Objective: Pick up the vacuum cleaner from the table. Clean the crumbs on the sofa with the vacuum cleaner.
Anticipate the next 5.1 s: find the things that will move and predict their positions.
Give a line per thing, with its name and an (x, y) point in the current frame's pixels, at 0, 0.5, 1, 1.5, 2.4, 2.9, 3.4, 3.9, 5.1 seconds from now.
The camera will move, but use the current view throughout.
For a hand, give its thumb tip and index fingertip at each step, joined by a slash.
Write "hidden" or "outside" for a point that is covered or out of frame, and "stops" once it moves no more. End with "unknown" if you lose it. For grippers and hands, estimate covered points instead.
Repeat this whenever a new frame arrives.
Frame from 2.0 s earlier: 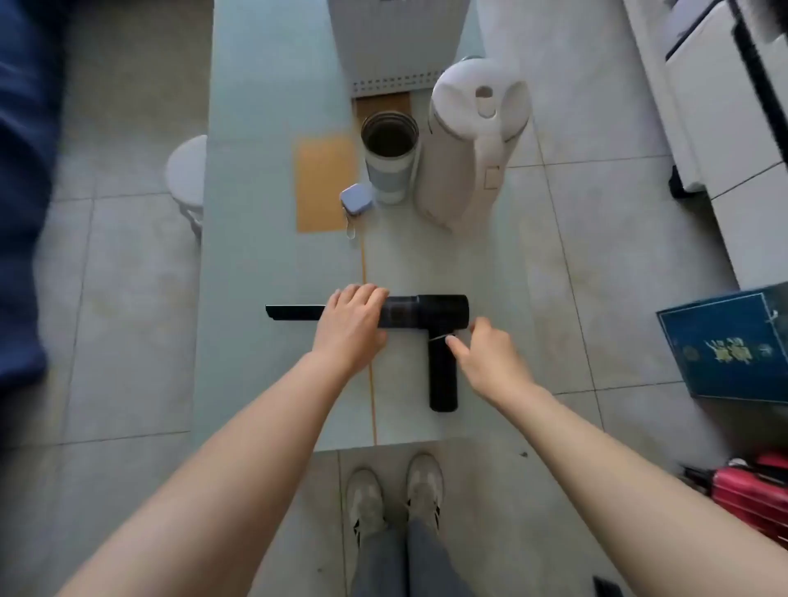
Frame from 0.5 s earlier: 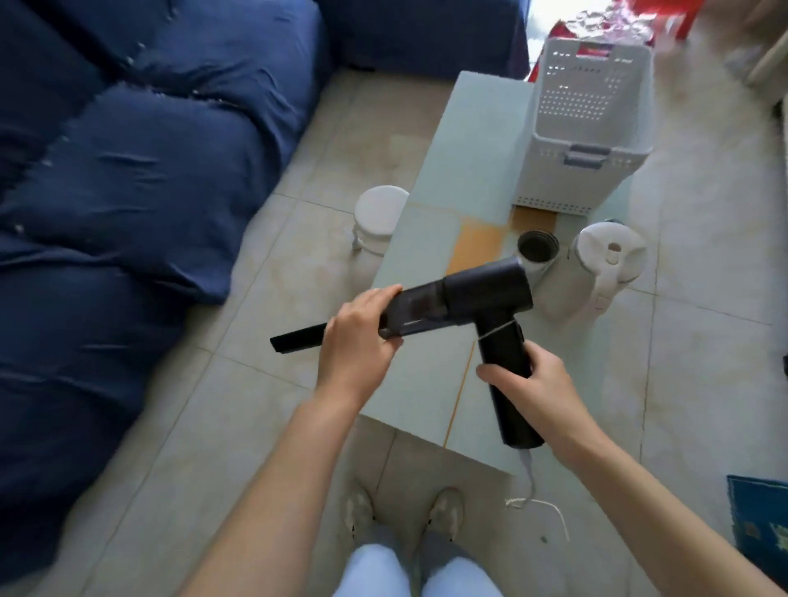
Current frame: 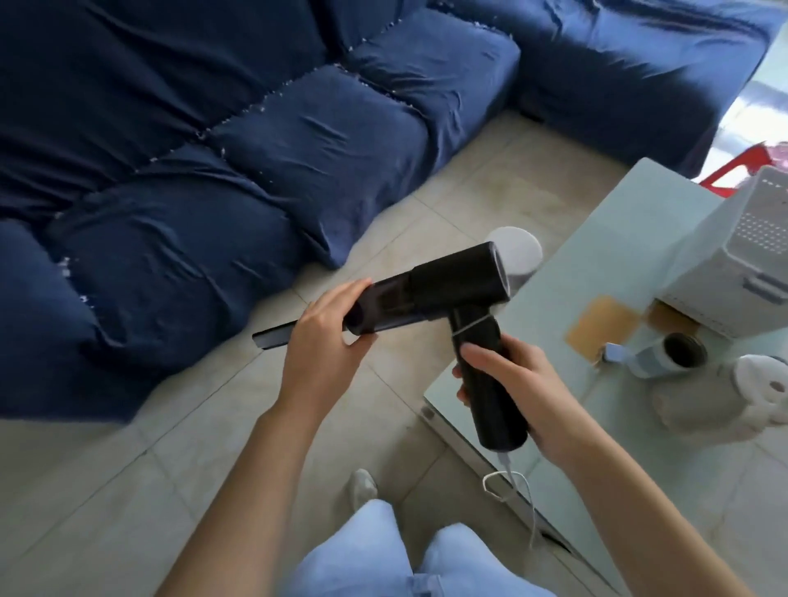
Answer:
black handheld vacuum cleaner: (433, 288) (171, 233) (93, 173) (27, 154) (80, 227) (83, 215) (71, 204) (70, 202) (69, 180)
left hand: (376, 336)/(368, 280) (147, 292)/(115, 245) (90, 232)/(59, 198) (27, 197)/(7, 176) (57, 281)/(40, 275) (70, 295)/(52, 284) (75, 297)/(53, 286) (75, 297)/(55, 285) (72, 282)/(47, 268)
right hand: (462, 351)/(460, 357) (215, 255)/(199, 281) (109, 173)/(121, 204) (5, 158)/(26, 166) (73, 230)/(97, 234) (80, 219)/(98, 221) (68, 209)/(80, 210) (66, 205)/(85, 209) (64, 185)/(79, 189)

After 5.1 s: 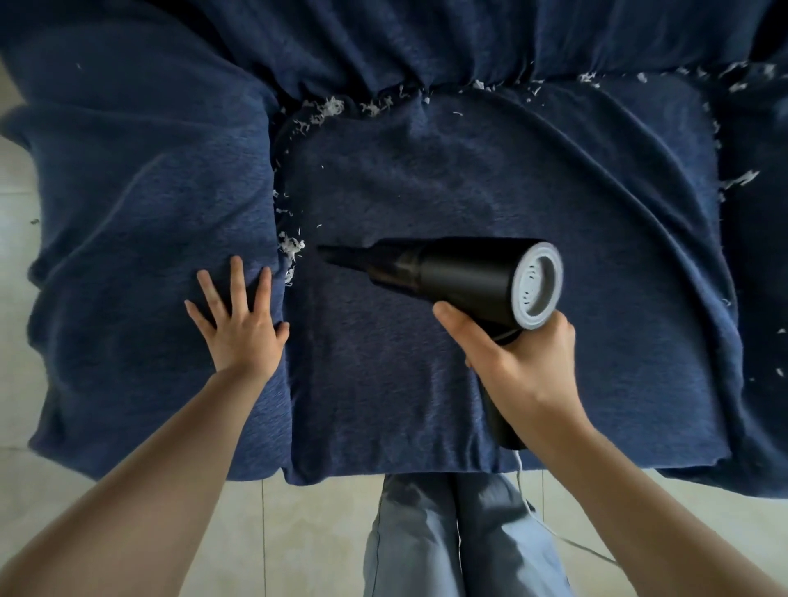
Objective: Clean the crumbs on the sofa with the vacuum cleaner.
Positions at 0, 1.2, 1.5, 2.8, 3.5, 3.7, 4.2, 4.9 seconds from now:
black handheld vacuum cleaner: (462, 273) (377, 192) (372, 182) (393, 176) (389, 148) (400, 144) (395, 184) (440, 162)
left hand: (289, 329)/(264, 271) (284, 282)/(248, 217) (288, 268)/(253, 202) (286, 272)/(254, 204) (287, 282)/(254, 204) (288, 281)/(253, 204) (288, 281)/(255, 205) (282, 269)/(252, 206)
right hand: (443, 308)/(466, 315) (361, 216)/(390, 223) (355, 211)/(385, 218) (375, 202)/(403, 230) (368, 153)/(384, 179) (379, 161)/(397, 192) (377, 198)/(395, 224) (424, 183)/(438, 206)

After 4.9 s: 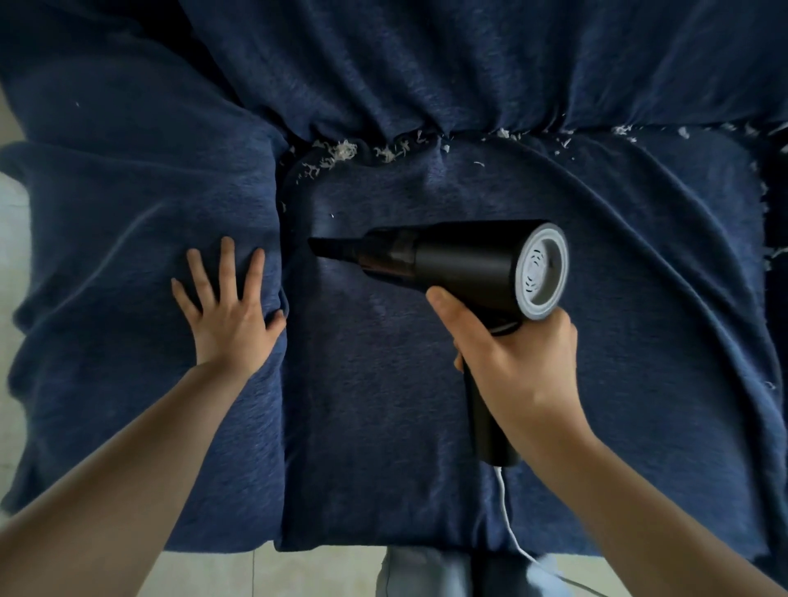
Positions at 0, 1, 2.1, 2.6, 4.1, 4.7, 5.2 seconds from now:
black handheld vacuum cleaner: (463, 261) (387, 190) (478, 174) (447, 152) (423, 156) (433, 158) (439, 158)
left hand: (283, 321)/(254, 256) (280, 321)/(252, 256) (290, 312)/(257, 250) (344, 222)/(297, 190) (342, 223)/(293, 189) (354, 206)/(304, 164) (354, 204)/(301, 167)
right hand: (444, 293)/(458, 303) (363, 203)/(384, 238) (457, 196)/(470, 224) (427, 174)/(440, 197) (399, 174)/(423, 179) (412, 179)/(432, 190) (418, 176)/(439, 186)

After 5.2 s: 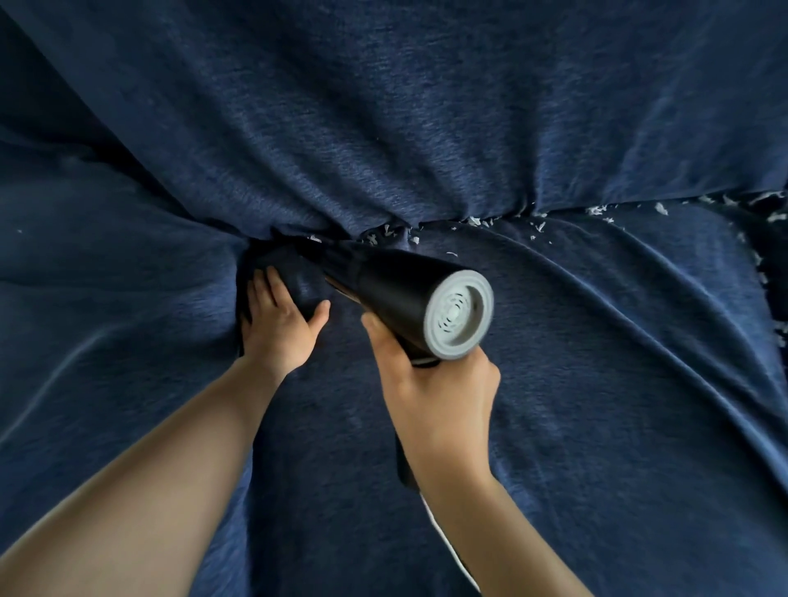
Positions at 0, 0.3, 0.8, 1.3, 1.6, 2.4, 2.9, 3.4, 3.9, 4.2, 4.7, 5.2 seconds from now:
black handheld vacuum cleaner: (394, 291) (390, 291) (465, 316) (504, 317) (550, 331) (547, 295) (550, 300) (566, 286) (608, 301) (652, 304) (652, 301) (709, 333)
left hand: (324, 303)/(265, 269) (320, 309)/(267, 259) (328, 300)/(271, 260) (330, 301)/(271, 260) (329, 299)/(271, 259) (370, 293)/(339, 245) (373, 314)/(350, 264) (397, 315)/(365, 258) (404, 308)/(365, 267) (426, 288)/(405, 239) (426, 322)/(403, 263) (426, 319)/(402, 260)
right hand: (367, 321)/(400, 314) (362, 325)/(391, 324) (427, 344)/(456, 344) (475, 345)/(490, 351) (529, 359)/(528, 361) (531, 322)/(532, 331) (529, 323)/(526, 342) (553, 303)/(536, 328) (590, 319)/(579, 336) (635, 317)/(601, 348) (635, 317)/(609, 340) (692, 364)/(670, 384)

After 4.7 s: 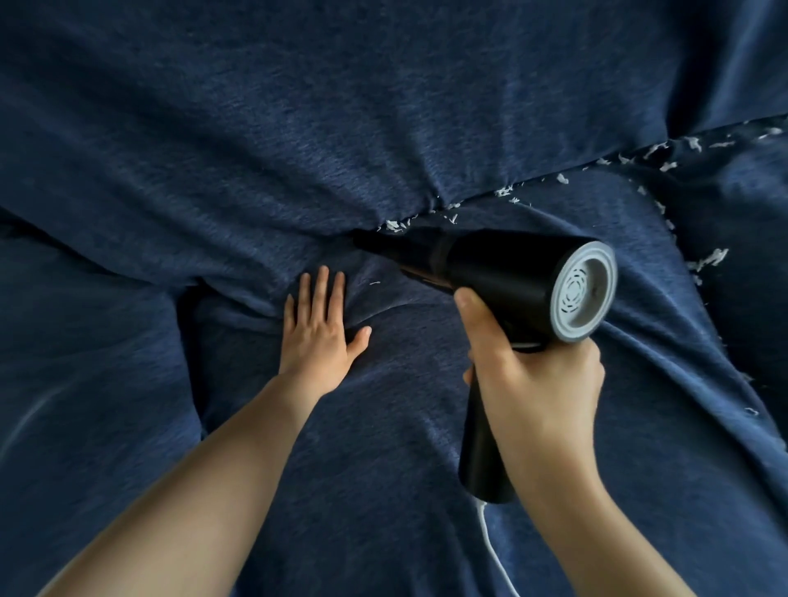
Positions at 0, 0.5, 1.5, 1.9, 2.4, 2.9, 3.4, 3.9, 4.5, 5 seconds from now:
black handheld vacuum cleaner: (497, 273) (538, 292) (595, 253) (543, 249) (638, 262) (660, 241) (607, 229) (690, 235) (755, 192) (710, 182)
left hand: (365, 327)/(334, 276) (365, 325)/(332, 273) (397, 292)/(373, 251) (397, 297)/(372, 255) (397, 295)/(373, 254) (437, 284)/(410, 241) (439, 294)/(414, 251) (438, 297)/(413, 254) (488, 263)/(458, 224) (496, 295)/(465, 250)
right hand: (472, 291)/(481, 314) (516, 324)/(528, 345) (571, 271)/(572, 297) (529, 269)/(530, 297) (613, 280)/(610, 311) (637, 253)/(625, 280) (598, 235)/(580, 276) (669, 245)/(652, 281) (754, 205)/(717, 240) (695, 186)/(679, 218)

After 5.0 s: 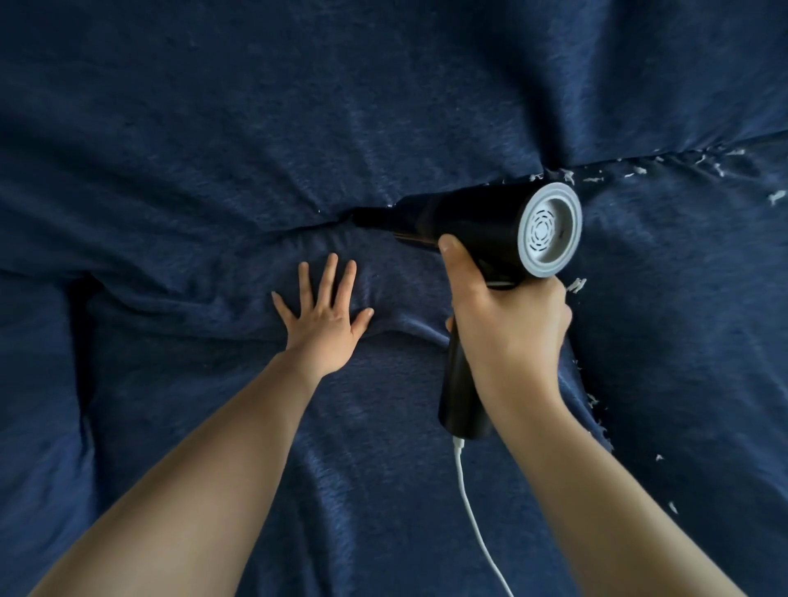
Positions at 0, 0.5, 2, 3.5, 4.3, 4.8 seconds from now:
black handheld vacuum cleaner: (475, 227) (458, 219) (532, 210) (655, 224) (692, 221) (712, 207)
left hand: (371, 307)/(349, 262) (373, 307)/(349, 260) (405, 297)/(388, 249) (414, 294)/(389, 250) (453, 274)/(425, 222) (453, 274)/(423, 224)
right hand: (448, 231)/(465, 255) (434, 222)/(450, 254) (505, 212)/(510, 250) (632, 233)/(621, 278) (675, 227)/(654, 264) (693, 215)/(678, 254)

